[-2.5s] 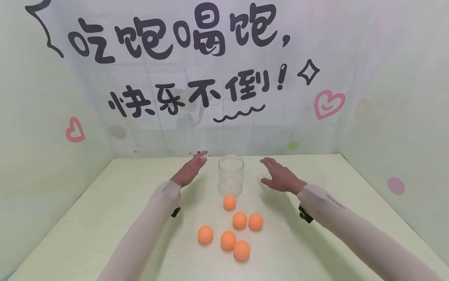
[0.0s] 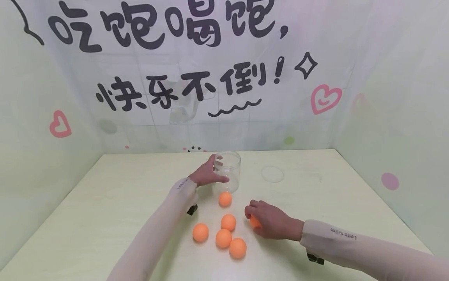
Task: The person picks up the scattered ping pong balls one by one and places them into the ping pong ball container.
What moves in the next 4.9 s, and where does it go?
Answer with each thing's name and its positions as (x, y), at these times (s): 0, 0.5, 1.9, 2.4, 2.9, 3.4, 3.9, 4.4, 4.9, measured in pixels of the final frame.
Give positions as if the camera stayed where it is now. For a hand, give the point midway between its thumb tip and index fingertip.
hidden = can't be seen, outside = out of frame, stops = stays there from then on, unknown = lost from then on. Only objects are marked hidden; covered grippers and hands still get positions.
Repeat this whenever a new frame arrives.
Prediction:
orange ping pong ball: (256, 222) (260, 222) (249, 156) (231, 147) (226, 157) (223, 160) (230, 184) stops
right hand: (246, 224) (251, 223) (239, 158) (222, 151) (218, 160) (214, 163) (215, 165) (214, 165) (222, 153)

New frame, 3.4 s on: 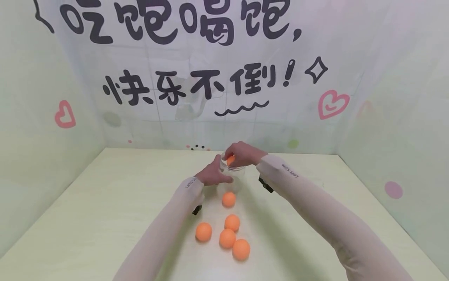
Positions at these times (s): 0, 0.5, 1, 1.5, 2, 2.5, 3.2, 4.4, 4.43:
orange ping pong ball: (230, 160) (236, 184) stops
right hand: (221, 163) (221, 164) (221, 164) (230, 153) (242, 155) (245, 166) (240, 202) (225, 230) (225, 230)

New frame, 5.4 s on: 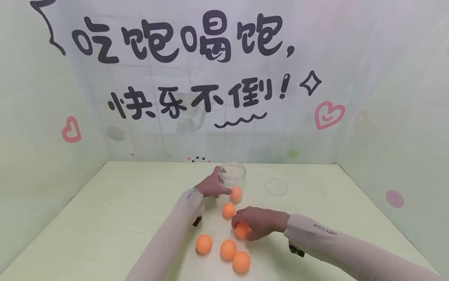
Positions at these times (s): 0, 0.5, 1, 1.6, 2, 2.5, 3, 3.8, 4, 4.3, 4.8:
orange ping pong ball: (242, 230) (251, 218) (253, 202) (251, 181) (248, 165) (234, 166) (231, 172) (225, 189) stops
right hand: (236, 232) (243, 221) (244, 205) (243, 183) (241, 169) (226, 168) (221, 174) stops

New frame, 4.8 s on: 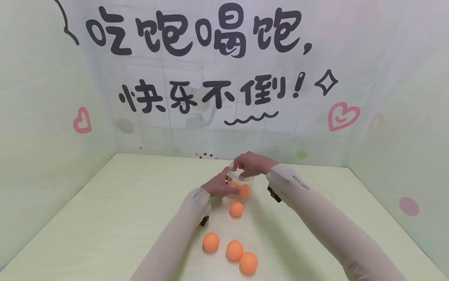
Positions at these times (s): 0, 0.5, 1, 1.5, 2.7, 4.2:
orange ping pong ball: (248, 263) (248, 263) (248, 263) (248, 263) (248, 263) (262, 264)
right hand: (232, 173) (235, 172) (244, 172) (246, 187) (247, 266) (253, 267)

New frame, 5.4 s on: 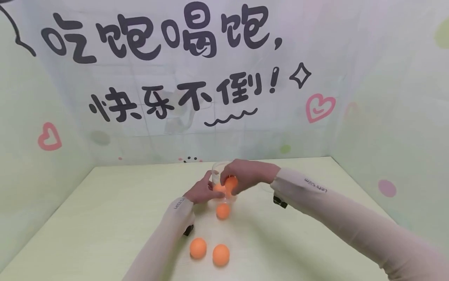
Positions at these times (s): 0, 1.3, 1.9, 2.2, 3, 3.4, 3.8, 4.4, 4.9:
orange ping pong ball: (231, 183) (225, 169) (226, 189) stops
left hand: (215, 184) (214, 184) (214, 184) (214, 184) (214, 184) (214, 184) (214, 185) (211, 191) (220, 210)
right hand: (224, 189) (215, 175) (213, 177) (221, 167) (228, 178) (221, 180) stops

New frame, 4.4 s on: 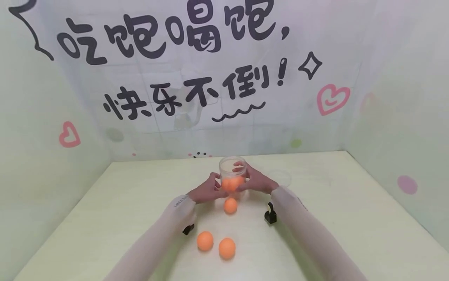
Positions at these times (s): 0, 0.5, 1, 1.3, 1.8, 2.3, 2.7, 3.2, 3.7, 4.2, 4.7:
orange ping pong ball: (230, 206) (230, 206) (233, 210) (231, 209) (223, 204) (211, 190) (205, 177) (215, 158) (231, 162) (234, 163) (235, 164)
left hand: (218, 186) (226, 205) (229, 213) (227, 213) (221, 207) (207, 194) (201, 179) (213, 160) (229, 164) (231, 166) (233, 166)

